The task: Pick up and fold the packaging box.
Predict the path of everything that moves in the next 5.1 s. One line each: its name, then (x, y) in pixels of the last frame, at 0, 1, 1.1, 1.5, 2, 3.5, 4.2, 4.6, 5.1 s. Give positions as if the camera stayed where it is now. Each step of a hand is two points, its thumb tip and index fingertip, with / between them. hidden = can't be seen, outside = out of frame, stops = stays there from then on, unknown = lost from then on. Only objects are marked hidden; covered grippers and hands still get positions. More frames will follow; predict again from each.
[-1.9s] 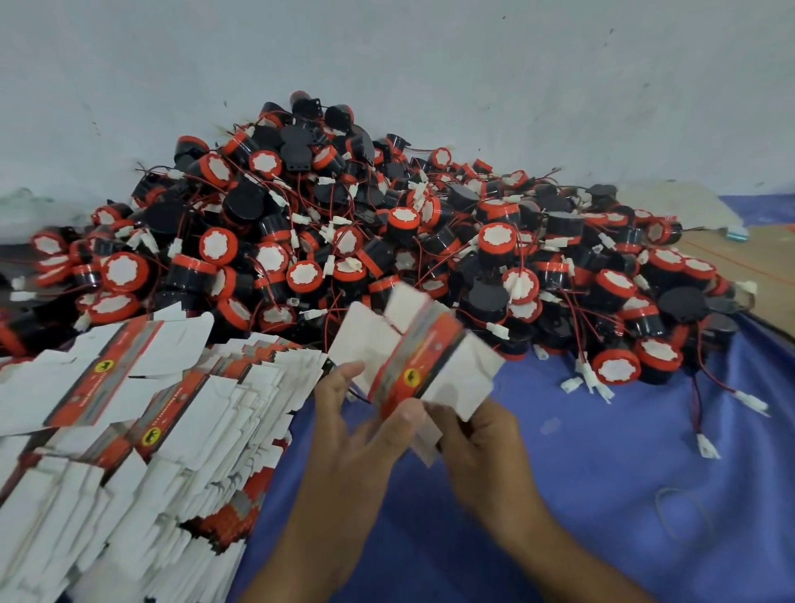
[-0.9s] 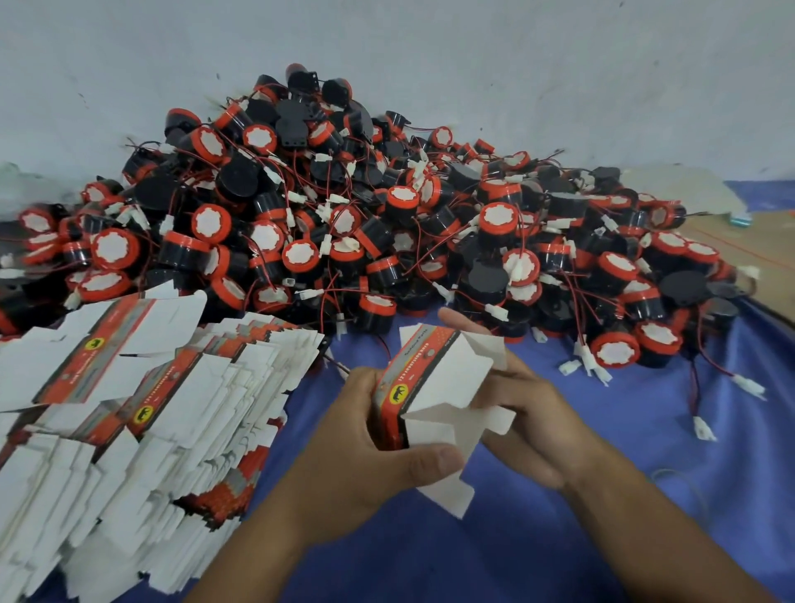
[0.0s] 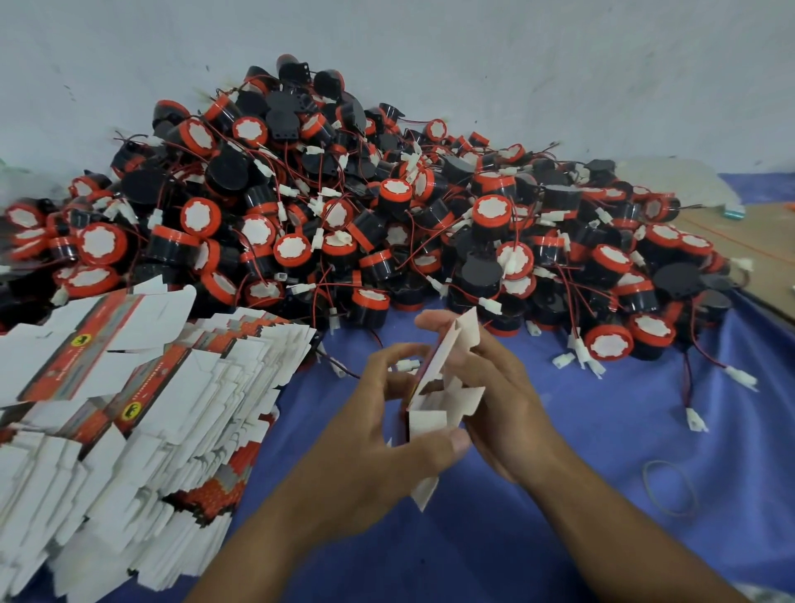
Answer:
red and white cardboard packaging box: (435, 398) (417, 397) (413, 398) (416, 393) (417, 389) (396, 381) (404, 384) (410, 387) (422, 381)
left hand: (454, 436)/(438, 352) (416, 388)/(388, 362) (410, 382)/(395, 367) (406, 366)/(399, 332) (391, 361)/(416, 334) (432, 422)/(372, 321) (446, 429)/(399, 326) (450, 422)/(403, 324) (459, 450)/(407, 308)
right hand: (444, 357)/(414, 325) (468, 329)/(417, 321) (460, 330)/(414, 327) (428, 367)/(447, 339) (423, 366)/(405, 367) (399, 381)/(383, 337) (414, 375)/(409, 318) (415, 373)/(405, 314) (416, 397)/(406, 312)

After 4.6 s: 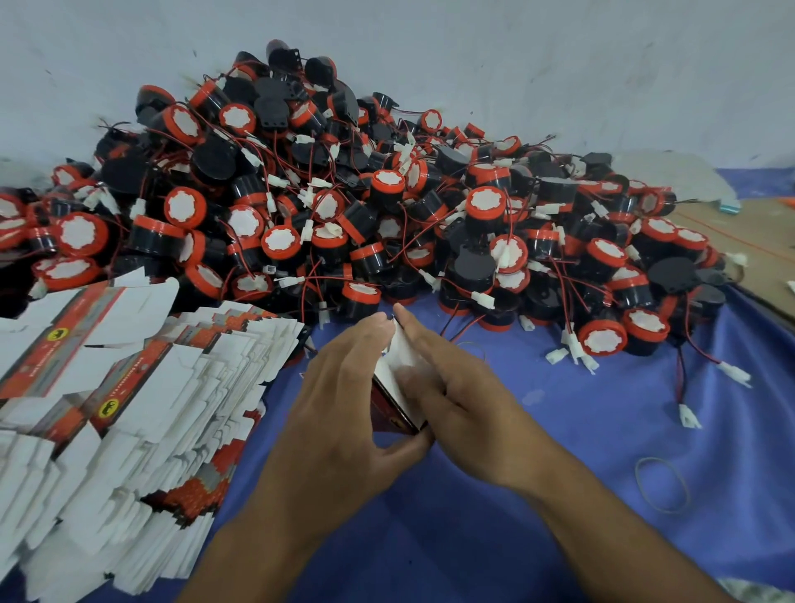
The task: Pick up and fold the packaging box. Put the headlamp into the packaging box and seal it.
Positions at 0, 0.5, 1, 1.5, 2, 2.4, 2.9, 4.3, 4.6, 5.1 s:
red and white cardboard packaging box: (397, 383) (409, 378) (386, 388) (382, 401) (381, 411) (387, 409) (376, 414) (388, 408) (382, 400) (375, 405)
black and red round headlamp with wire: (472, 274) (472, 274) (472, 274) (472, 274) (468, 275) (425, 319) (372, 400) (377, 414) (377, 404) (377, 404)
left hand: (438, 420)/(390, 318) (447, 448)/(394, 302) (372, 445)/(348, 400) (371, 436)/(341, 403) (380, 446)/(354, 371) (384, 445)/(359, 370) (390, 445)/(372, 367) (386, 446)/(393, 399) (379, 432)/(339, 357) (368, 409)/(374, 405)
right hand: (404, 369)/(394, 308) (405, 394)/(395, 305) (413, 445)/(435, 397) (423, 332)/(450, 343) (443, 263)/(475, 248) (440, 336)/(443, 267) (390, 414)/(393, 380) (410, 378)/(407, 380) (410, 374)/(402, 379) (398, 369)/(399, 384)

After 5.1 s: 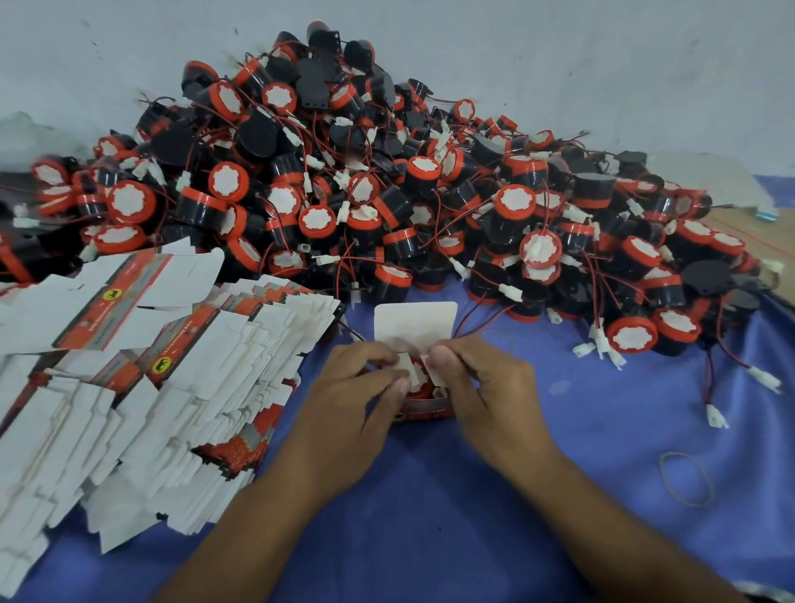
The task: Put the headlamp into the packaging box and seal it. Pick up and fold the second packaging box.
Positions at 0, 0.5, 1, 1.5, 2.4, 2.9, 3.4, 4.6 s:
red and white cardboard packaging box: (417, 377) (422, 385) (423, 390) (423, 393) (481, 342) (615, 363) outside outside
red and white cardboard packaging box: (180, 344) (180, 344) (180, 344) (180, 344) (180, 344) (271, 350) (396, 358) (420, 368)
left hand: (404, 383)/(407, 381) (400, 382)/(404, 360) (415, 398)/(417, 354) (410, 397)/(416, 359) (369, 359)/(360, 319) unknown
right hand: (434, 348)/(433, 362) (443, 370)/(436, 358) (434, 389)/(423, 345) (439, 388)/(420, 357) (481, 366)/(475, 319) unknown

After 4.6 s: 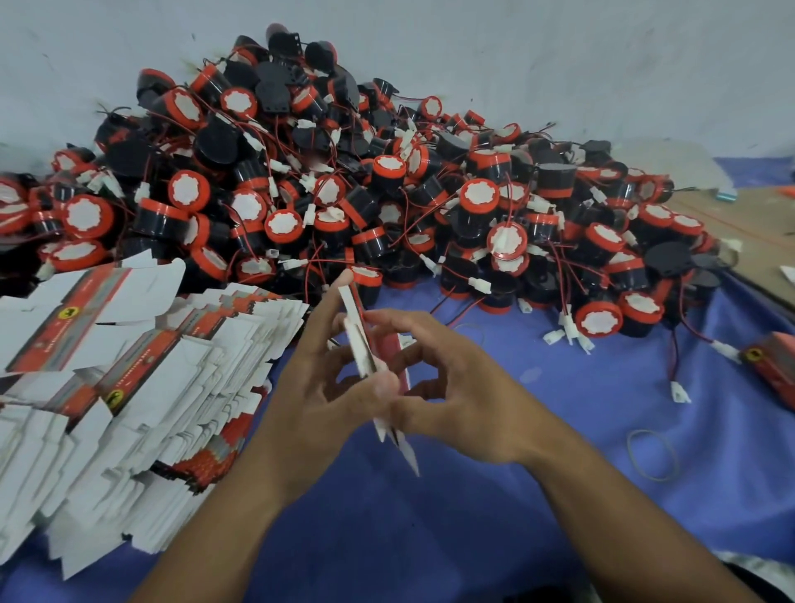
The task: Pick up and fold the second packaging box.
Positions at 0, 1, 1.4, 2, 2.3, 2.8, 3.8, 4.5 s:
red and white cardboard packaging box: (376, 367) (380, 343) (358, 346) (383, 399) (387, 338) (387, 363) (393, 365) (384, 358)
left hand: (399, 372)/(359, 276) (408, 381)/(376, 300) (385, 356)/(340, 270) (364, 329)/(369, 292) (401, 360)/(368, 293) (359, 342)/(399, 325) (379, 343)/(393, 324) (391, 362)/(381, 331)
right hand: (377, 401)/(363, 317) (401, 331)/(409, 304) (386, 380)/(365, 309) (394, 358)/(370, 328) (424, 309)/(394, 334) (403, 351)/(402, 328) (461, 295)/(422, 321) (391, 348)/(392, 333)

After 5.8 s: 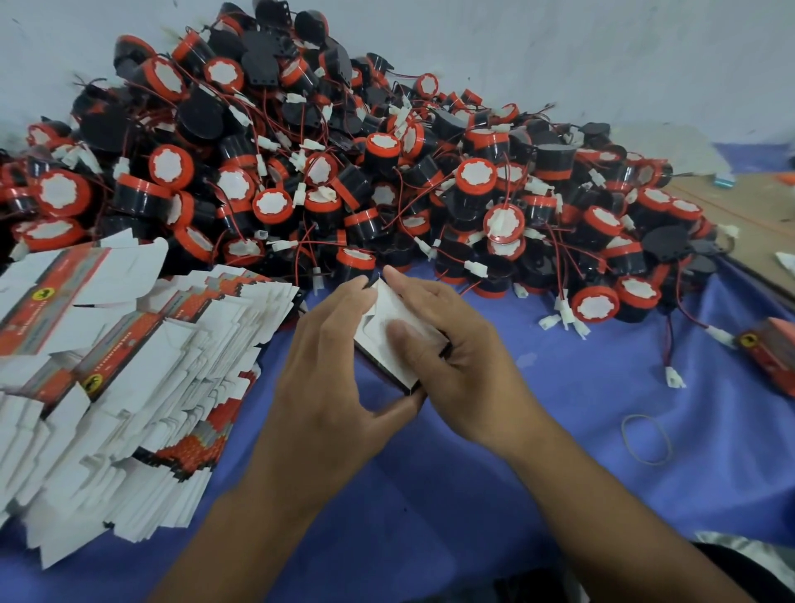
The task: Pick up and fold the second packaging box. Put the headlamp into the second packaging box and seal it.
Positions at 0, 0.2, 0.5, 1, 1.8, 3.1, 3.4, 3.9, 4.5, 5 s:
red and white cardboard packaging box: (397, 336) (392, 339) (401, 341) (410, 352) (396, 344) (395, 360) (398, 364) (403, 365) (405, 382) (394, 365)
black and red round headlamp with wire: (599, 226) (599, 226) (599, 226) (599, 226) (599, 226) (721, 202) (587, 209) (424, 350) (413, 373) (404, 374)
left hand: (425, 387)/(369, 286) (422, 393)/(378, 291) (429, 396)/(394, 298) (443, 410)/(385, 294) (395, 393)/(382, 310) (388, 404)/(357, 335) (395, 409)/(362, 336) (388, 391)/(390, 367) (394, 360)/(393, 374) (391, 354)/(399, 344)
right hand: (396, 323)/(385, 270) (401, 325)/(390, 281) (405, 324)/(394, 279) (412, 357)/(391, 325) (424, 381)/(392, 327) (692, 201)/(743, 175) (603, 195)/(596, 172) (413, 369)/(409, 356) (391, 319)/(372, 303) (413, 347)/(398, 342)

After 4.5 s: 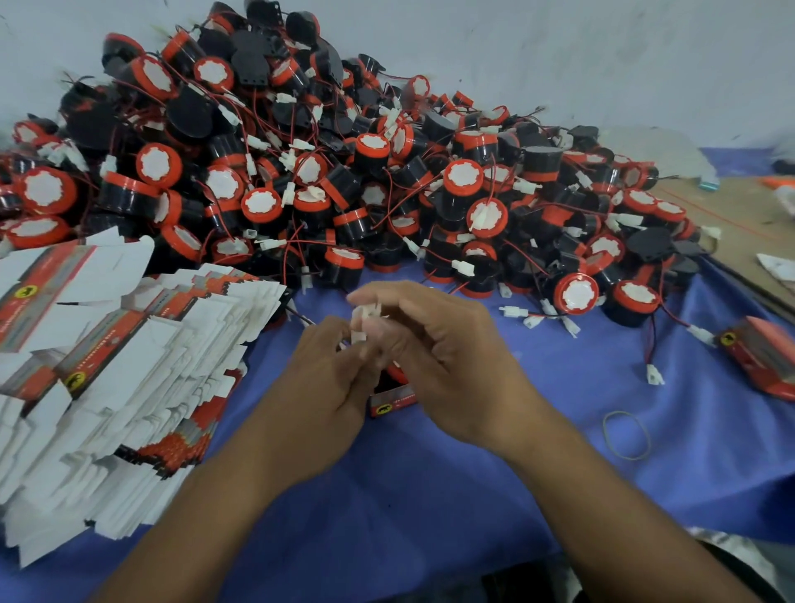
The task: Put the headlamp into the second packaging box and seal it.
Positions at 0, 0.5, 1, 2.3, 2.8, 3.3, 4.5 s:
red and white cardboard packaging box: (390, 379) (379, 362) (391, 355) (391, 348) (398, 364) (396, 375) (395, 379)
left hand: (378, 357)/(378, 372) (376, 352)/(383, 342) (375, 368)/(376, 391) (384, 384)/(382, 349) (379, 375)/(384, 365) (376, 391)/(387, 347) (384, 394)/(389, 352)
right hand: (374, 316)/(356, 301) (398, 345)/(383, 340) (388, 360)/(374, 354) (396, 409)/(389, 405) (413, 351)/(405, 318) (411, 389)/(402, 342) (410, 389)/(391, 347)

